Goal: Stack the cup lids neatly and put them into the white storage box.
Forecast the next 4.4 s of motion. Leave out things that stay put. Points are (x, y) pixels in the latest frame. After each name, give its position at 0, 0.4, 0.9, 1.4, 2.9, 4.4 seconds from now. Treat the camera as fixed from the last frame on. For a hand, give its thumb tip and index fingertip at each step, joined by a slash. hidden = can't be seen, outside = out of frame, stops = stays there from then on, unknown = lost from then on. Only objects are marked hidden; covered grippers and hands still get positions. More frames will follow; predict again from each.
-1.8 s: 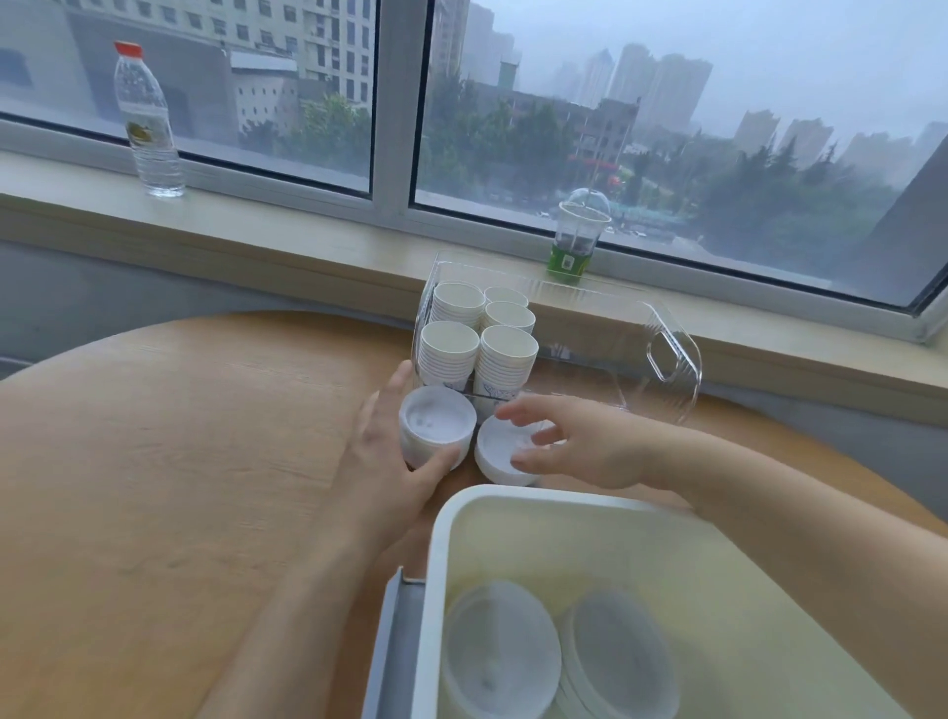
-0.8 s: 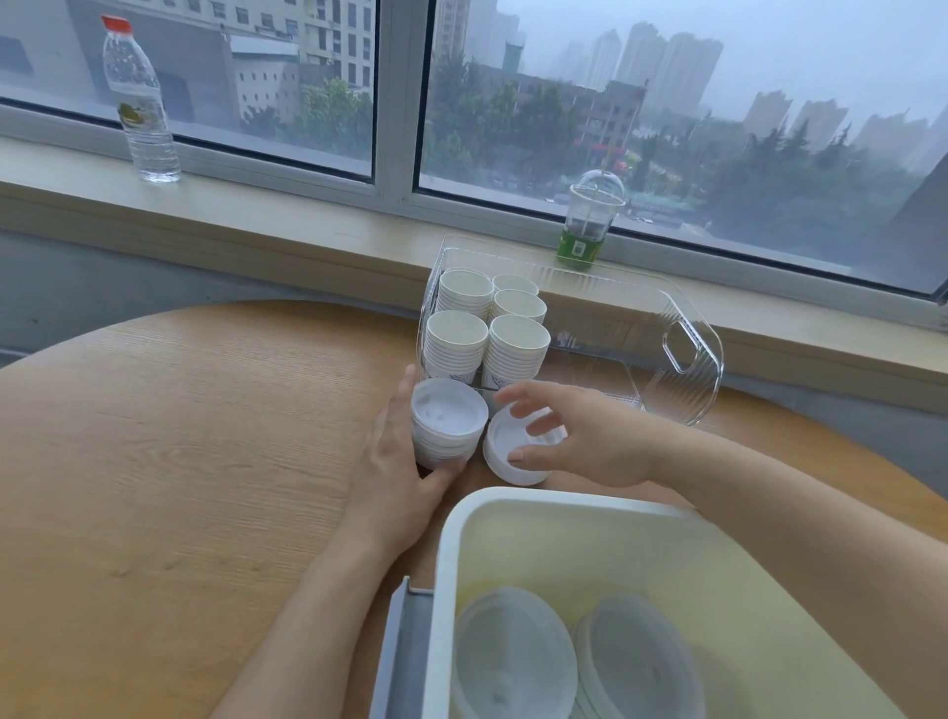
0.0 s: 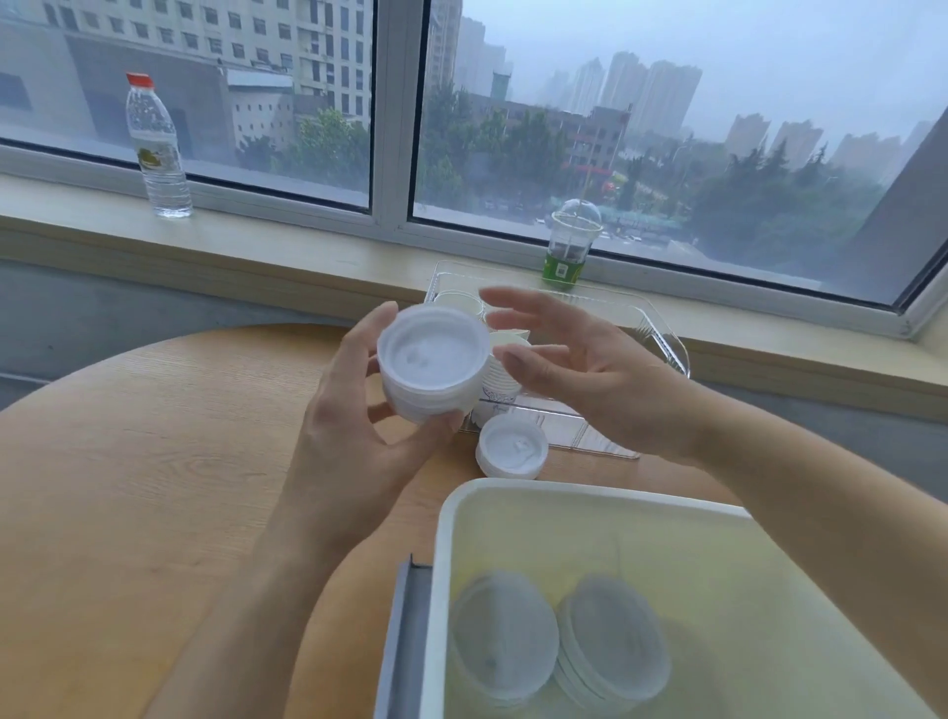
taller stack of white cup lids: (434, 362) (530, 403) (596, 605) outside outside outside
shorter stack of white cup lids: (511, 448) (511, 448) (511, 448) (511, 448) (511, 448) (471, 464)
left hand: (462, 420)/(395, 308) (573, 498)/(499, 332) outside/(579, 537) (539, 554)/(552, 498) (511, 496)/(523, 439) (468, 471)/(461, 433)
right hand: (507, 358)/(479, 300) (593, 421)/(552, 334) (718, 660)/(612, 552) outside/(574, 683) (586, 595)/(565, 542) (520, 453)/(489, 442)

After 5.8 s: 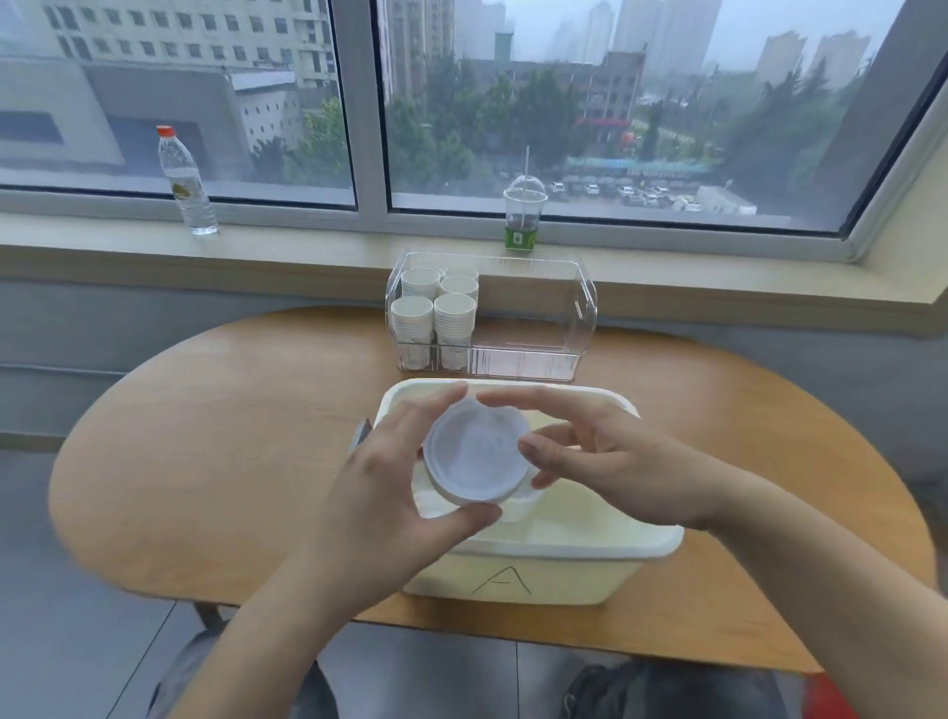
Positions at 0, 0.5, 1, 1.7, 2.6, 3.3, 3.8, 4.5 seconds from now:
shorter stack of white cup lids: (478, 452) (535, 483) (528, 535) (513, 571) (562, 552) stops
white storage box marked A: (521, 497) (521, 497) (521, 497) (521, 497) (521, 497) (521, 497) (545, 479) (676, 424)
left hand: (497, 513)/(469, 390) (522, 535)/(493, 422) (435, 513)/(415, 430) (441, 555)/(414, 466) (453, 500)/(423, 429) (446, 508)/(417, 429) (493, 528)/(450, 435) (663, 418)/(601, 363)
right hand: (518, 442)/(481, 396) (554, 470)/(521, 432) (542, 526)/(514, 491) (542, 577)/(509, 520) (698, 496)/(688, 457) (651, 511)/(663, 452) (679, 495)/(675, 443) (772, 424)/(801, 392)

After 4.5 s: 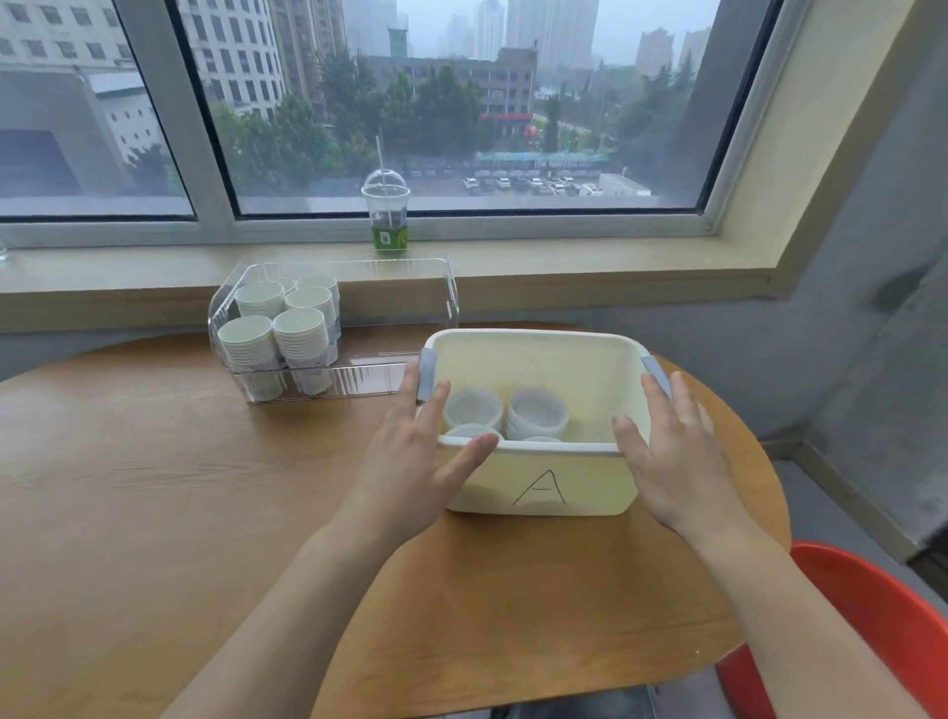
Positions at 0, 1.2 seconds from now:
white storage box marked A: (542, 422) (530, 301)
left hand: (497, 429)/(444, 371) (510, 294)/(462, 263)
right hand: (620, 414)/(649, 374) (591, 285)/(597, 266)

